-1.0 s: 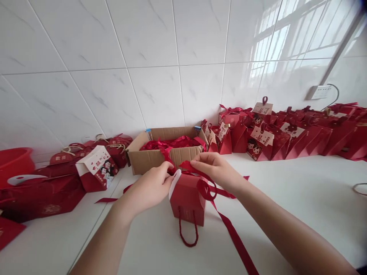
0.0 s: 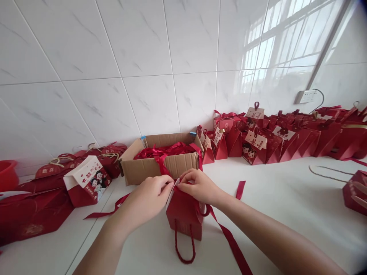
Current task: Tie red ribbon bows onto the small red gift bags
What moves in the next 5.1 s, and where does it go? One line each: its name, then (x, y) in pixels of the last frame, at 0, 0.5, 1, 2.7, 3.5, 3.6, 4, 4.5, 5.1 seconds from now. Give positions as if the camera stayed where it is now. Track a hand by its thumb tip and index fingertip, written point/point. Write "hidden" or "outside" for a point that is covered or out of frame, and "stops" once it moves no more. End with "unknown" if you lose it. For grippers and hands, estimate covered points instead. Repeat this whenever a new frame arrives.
red satin ribbon: (208, 209) (204, 198) (188, 186) (184, 182) (181, 183) (182, 183) (182, 185) (183, 185) (182, 188)
right hand: (181, 186)/(182, 192) (182, 182)/(183, 184) (190, 197)/(206, 188) (207, 188)/(201, 185) (195, 181)/(199, 184) (195, 181)/(203, 186) (198, 182)/(208, 185) (197, 183)/(211, 187) (217, 182)/(227, 184)

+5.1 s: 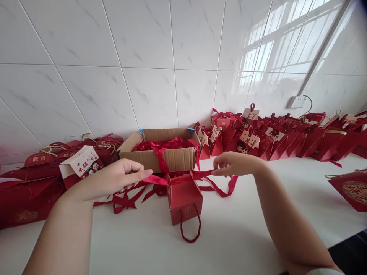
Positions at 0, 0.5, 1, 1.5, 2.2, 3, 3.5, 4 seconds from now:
small red gift bag with cord handles: (185, 199) (185, 199) (185, 198) (184, 199) (174, 211) (161, 246) (163, 241) (176, 252)
red satin ribbon: (181, 178) (180, 179) (182, 178) (180, 178) (155, 181) (149, 199) (151, 197) (158, 209)
left hand: (152, 172)/(131, 183) (134, 151)/(140, 163) (119, 145)/(127, 155) (106, 131)/(129, 142) (146, 154)/(147, 137) (142, 167)/(145, 140) (139, 169)/(145, 140) (141, 172)/(146, 139)
right hand: (213, 174)/(222, 176) (224, 156)/(232, 164) (228, 138)/(230, 144) (230, 127)/(222, 137) (213, 152)/(211, 132) (204, 143)/(204, 135) (220, 128)/(225, 123) (226, 128)/(237, 121)

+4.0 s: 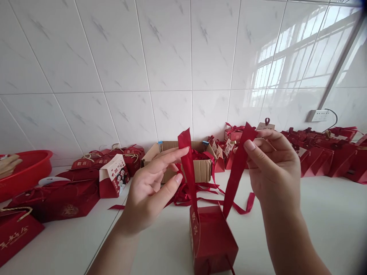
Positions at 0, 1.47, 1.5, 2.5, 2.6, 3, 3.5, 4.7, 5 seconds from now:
small red gift bag with cord handles: (213, 239) (209, 234) (209, 234) (202, 237) (201, 237) (202, 238) (205, 240) (206, 236) (207, 215)
red satin ribbon: (195, 205) (190, 198) (190, 198) (195, 178) (192, 181) (190, 185) (198, 190) (204, 218) (205, 199)
left hand: (180, 175)/(184, 150) (181, 165)/(179, 147) (181, 165)/(180, 148) (197, 171)/(189, 161) (195, 170)/(189, 162) (188, 164)/(189, 163) (167, 185)/(169, 174) (194, 218)/(191, 206) (199, 200)/(188, 189)
right hand: (247, 143)/(256, 138) (243, 144)/(248, 139) (244, 144)/(248, 141) (204, 171)/(195, 175) (206, 177)/(196, 182) (208, 180)/(194, 187) (246, 183)/(240, 190) (219, 225)/(224, 216) (217, 203)/(222, 202)

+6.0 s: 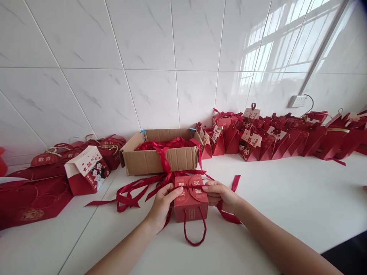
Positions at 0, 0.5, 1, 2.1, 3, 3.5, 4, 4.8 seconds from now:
small red gift bag with cord handles: (190, 199) (190, 198) (190, 200) (200, 208) (208, 209) (206, 211) (207, 215) (204, 216)
red satin ribbon: (190, 187) (190, 187) (189, 187) (199, 191) (204, 178) (202, 190) (198, 190) (198, 185)
left hand: (183, 186)/(183, 187) (182, 187)/(173, 198) (182, 188)/(167, 199) (187, 198)/(174, 201) (205, 176)/(203, 180) (192, 194)/(185, 202) (191, 198)/(194, 202) (196, 186)/(194, 188)
right hand: (202, 189)/(217, 189) (205, 190)/(219, 192) (205, 190)/(219, 192) (218, 185)/(214, 188) (209, 181)/(209, 188) (207, 183)/(206, 194) (201, 187)/(199, 193) (202, 184)/(203, 191)

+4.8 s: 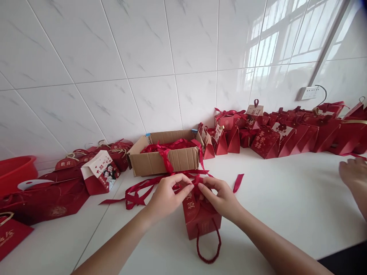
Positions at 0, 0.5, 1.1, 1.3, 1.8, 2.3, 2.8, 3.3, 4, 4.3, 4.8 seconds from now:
small red gift bag with cord handles: (202, 214) (200, 215) (197, 217) (197, 215) (195, 216) (198, 221) (198, 222) (197, 221) (197, 221) stops
red satin ribbon: (196, 185) (197, 193) (194, 194) (193, 190) (197, 195) (199, 200) (200, 198) (197, 202) stops
left hand: (194, 186)/(192, 188) (195, 193)/(191, 197) (188, 190)/(192, 198) (190, 188)/(187, 186) (193, 195)/(191, 199) (192, 198)/(193, 203) (196, 195)/(196, 198) (194, 196)/(196, 200) (198, 200)/(196, 205) (201, 210)/(196, 210) (202, 213)/(194, 209)
right hand: (199, 184)/(201, 191) (197, 195)/(194, 189) (195, 195)/(195, 203) (194, 193)/(193, 202) (201, 187)/(199, 195) (209, 187)/(211, 191) (202, 190)/(200, 186) (211, 193)/(196, 204) (209, 195)/(198, 213) (209, 193)/(200, 212) (210, 192)/(201, 213)

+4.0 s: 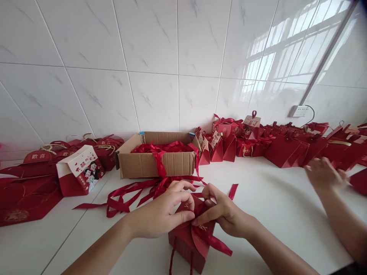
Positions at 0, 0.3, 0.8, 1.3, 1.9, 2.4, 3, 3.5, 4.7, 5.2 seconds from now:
small red gift bag with cord handles: (192, 239) (193, 236) (193, 235) (193, 235) (195, 235) (195, 239) (197, 238) (198, 238) (202, 238) (201, 245)
red satin ribbon: (196, 215) (198, 214) (196, 215) (194, 217) (201, 212) (201, 211) (200, 212) (202, 206) (202, 213) (203, 218)
left hand: (195, 214)/(191, 219) (198, 226)/(191, 225) (199, 229)/(189, 224) (195, 213)/(186, 218) (201, 198)/(187, 207) (200, 209)/(186, 215) (200, 205)/(182, 213) (200, 207)/(189, 216) (206, 213)/(186, 213) (205, 221)/(187, 222)
right hand: (206, 208)/(193, 228) (207, 206)/(195, 228) (208, 205)/(197, 229) (208, 205)/(196, 230) (206, 199)/(209, 199) (206, 197)/(212, 196) (209, 194)/(217, 193) (211, 182)/(212, 186) (209, 192)/(226, 199) (207, 196)/(221, 205)

